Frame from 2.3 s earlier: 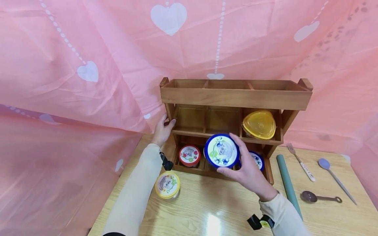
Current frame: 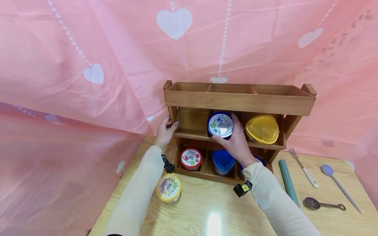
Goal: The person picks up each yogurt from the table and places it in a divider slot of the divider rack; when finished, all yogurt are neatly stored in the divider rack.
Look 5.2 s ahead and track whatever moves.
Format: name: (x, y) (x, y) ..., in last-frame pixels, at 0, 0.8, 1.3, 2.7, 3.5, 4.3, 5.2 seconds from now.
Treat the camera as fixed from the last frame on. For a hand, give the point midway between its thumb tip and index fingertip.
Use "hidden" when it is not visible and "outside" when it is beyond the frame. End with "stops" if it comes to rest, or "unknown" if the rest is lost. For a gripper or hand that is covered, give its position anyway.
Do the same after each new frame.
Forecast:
yogurt cup with round yellow-rimmed lid: (169, 188) (169, 188) (169, 188) (169, 188) (170, 188) (194, 175) (192, 134)
right hand: (229, 124) (229, 126) (204, 150) (179, 186) (179, 186) (203, 176) (203, 135)

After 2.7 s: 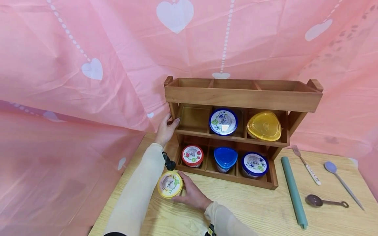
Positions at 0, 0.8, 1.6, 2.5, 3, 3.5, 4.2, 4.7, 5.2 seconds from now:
yogurt cup with round yellow-rimmed lid: (170, 186) (171, 186) (196, 173) (193, 131) (190, 118) stops
right hand: (181, 184) (180, 184) (205, 174) (205, 133) (199, 118) (197, 119) (197, 120) (200, 124) (201, 139)

